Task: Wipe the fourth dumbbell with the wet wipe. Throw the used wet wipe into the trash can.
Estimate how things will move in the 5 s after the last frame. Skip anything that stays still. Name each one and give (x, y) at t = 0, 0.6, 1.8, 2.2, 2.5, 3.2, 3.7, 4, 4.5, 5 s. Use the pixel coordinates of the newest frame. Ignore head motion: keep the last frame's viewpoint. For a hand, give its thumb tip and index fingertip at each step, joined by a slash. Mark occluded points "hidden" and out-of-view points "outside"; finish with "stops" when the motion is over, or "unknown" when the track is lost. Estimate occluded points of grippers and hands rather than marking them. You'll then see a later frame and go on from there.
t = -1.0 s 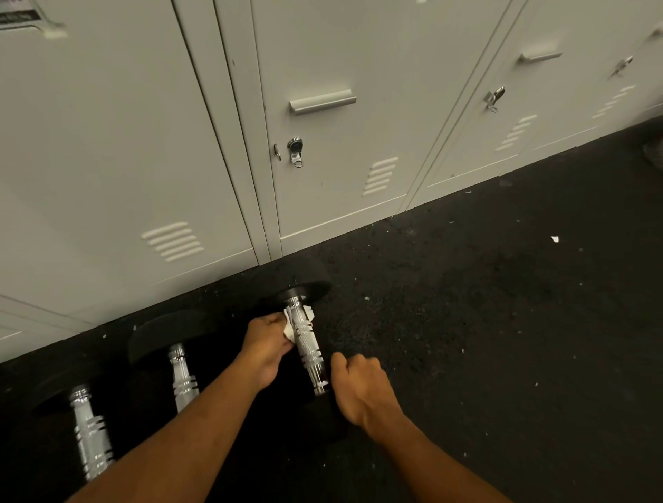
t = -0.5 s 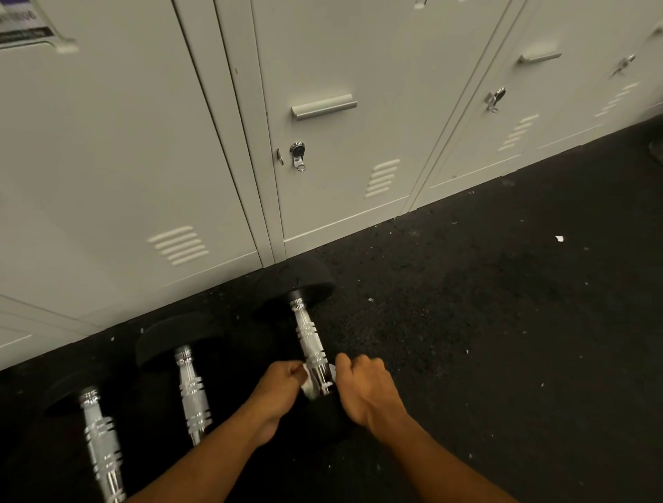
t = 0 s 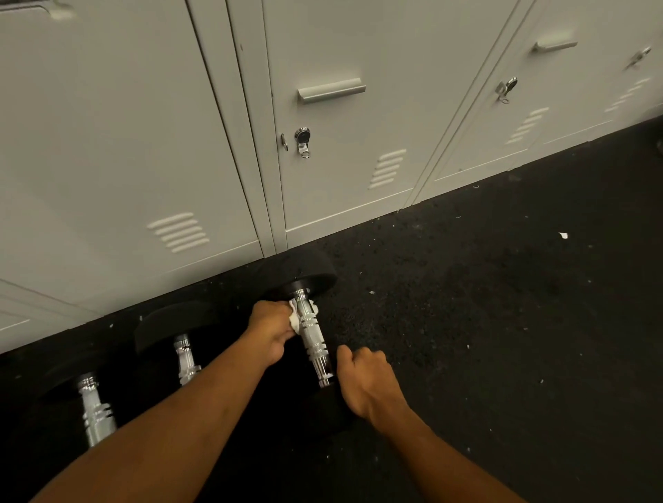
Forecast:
white wet wipe: (296, 319) (314, 372) (308, 371) (337, 311) (319, 308) (334, 341) (323, 314) (327, 346) (246, 294) hidden
left hand: (292, 311)/(304, 308) (306, 363)/(321, 374) (305, 359)/(322, 367) (322, 334)/(337, 302) (287, 326)/(322, 302) (307, 347)/(340, 333) (303, 335)/(331, 309) (311, 388)/(333, 372) (237, 362)/(277, 329) unknown
right hand: (341, 345)/(342, 378) (343, 345)/(342, 374) (341, 346)/(341, 376) (341, 344)/(338, 375) (340, 345)/(339, 378) (341, 348)/(338, 375) (339, 348)/(339, 380) (340, 353)/(336, 377) (296, 300)/(298, 287) unknown

